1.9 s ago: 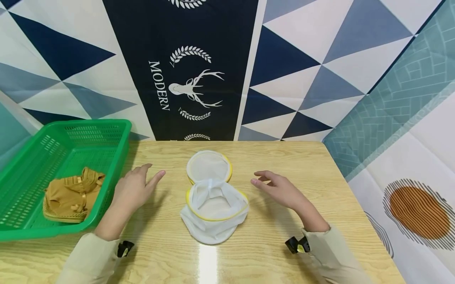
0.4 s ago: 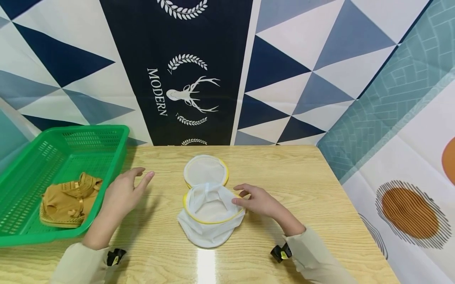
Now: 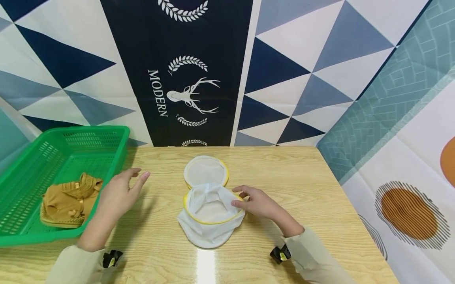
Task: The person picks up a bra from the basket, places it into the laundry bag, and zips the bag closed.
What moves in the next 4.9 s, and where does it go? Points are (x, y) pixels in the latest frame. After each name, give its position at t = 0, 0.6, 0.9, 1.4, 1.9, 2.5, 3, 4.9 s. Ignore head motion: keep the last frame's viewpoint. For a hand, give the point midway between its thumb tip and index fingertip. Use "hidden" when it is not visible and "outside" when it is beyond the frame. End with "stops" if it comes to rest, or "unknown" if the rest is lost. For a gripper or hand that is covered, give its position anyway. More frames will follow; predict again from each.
left hand: (150, 170) (141, 167) (128, 166) (95, 165) (64, 171) (52, 175) (41, 183) (64, 196)

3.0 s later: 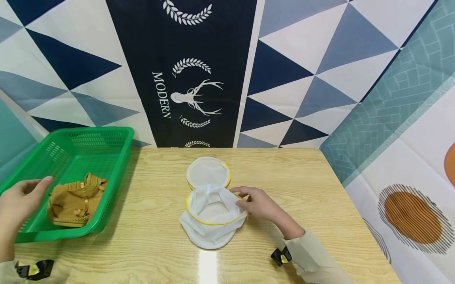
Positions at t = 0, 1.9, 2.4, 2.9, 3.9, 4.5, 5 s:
mustard yellow bra: (76, 202) (76, 202) (72, 199) (73, 196) hidden (75, 179) (81, 177)
left hand: (48, 182) (69, 195) (72, 200) (69, 200) unknown

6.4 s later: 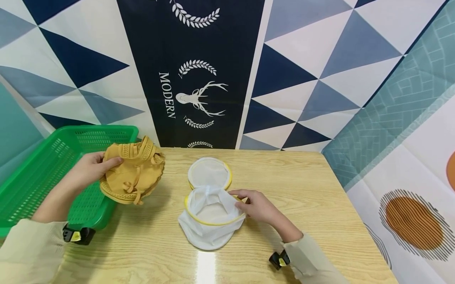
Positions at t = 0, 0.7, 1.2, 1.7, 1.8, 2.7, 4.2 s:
mustard yellow bra: (133, 172) (148, 172) (160, 172) (169, 171) (171, 171) (189, 173) (210, 190)
white mesh laundry bag with yellow trim: (211, 208) (211, 209) (212, 209) (211, 208) (211, 208) (211, 210) (210, 219)
left hand: (128, 161) (145, 158) (158, 157) (167, 155) (169, 154) (192, 156) (220, 172)

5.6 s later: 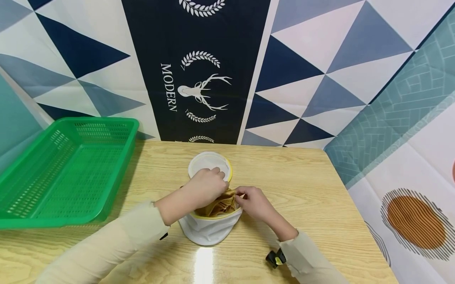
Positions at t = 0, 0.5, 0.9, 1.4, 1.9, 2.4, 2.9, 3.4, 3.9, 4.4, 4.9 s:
mustard yellow bra: (217, 204) (216, 207) (217, 207) (217, 208) (216, 209) (207, 205) stops
left hand: (228, 190) (231, 196) (229, 198) (231, 200) (232, 203) (217, 184) (190, 181) (185, 184) (190, 189) stops

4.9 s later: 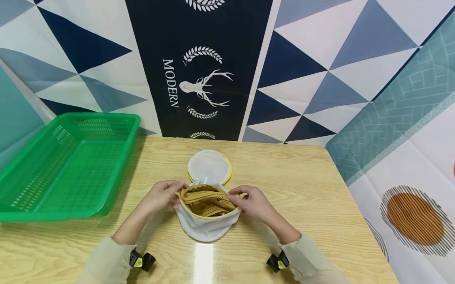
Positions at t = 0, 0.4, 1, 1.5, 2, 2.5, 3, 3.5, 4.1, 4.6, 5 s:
left hand: (194, 187) (195, 190) (201, 193) (204, 195) (204, 200) (206, 203) (203, 202) (207, 196) (205, 193) (205, 189) (208, 188)
right hand: (235, 197) (234, 194) (232, 197) (229, 200) (228, 201) (229, 201) (228, 202) (229, 201) (224, 198) (226, 201) (226, 203)

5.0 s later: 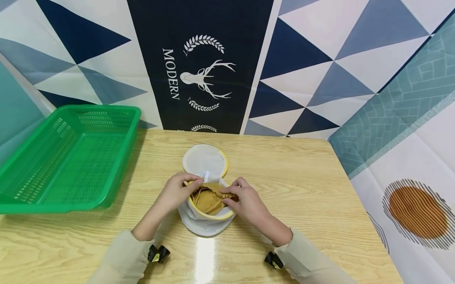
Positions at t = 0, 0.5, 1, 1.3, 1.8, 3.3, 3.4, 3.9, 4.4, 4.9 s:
left hand: (210, 182) (214, 186) (216, 191) (215, 192) (222, 187) (214, 183) (211, 183) (207, 183) (208, 184) (196, 180)

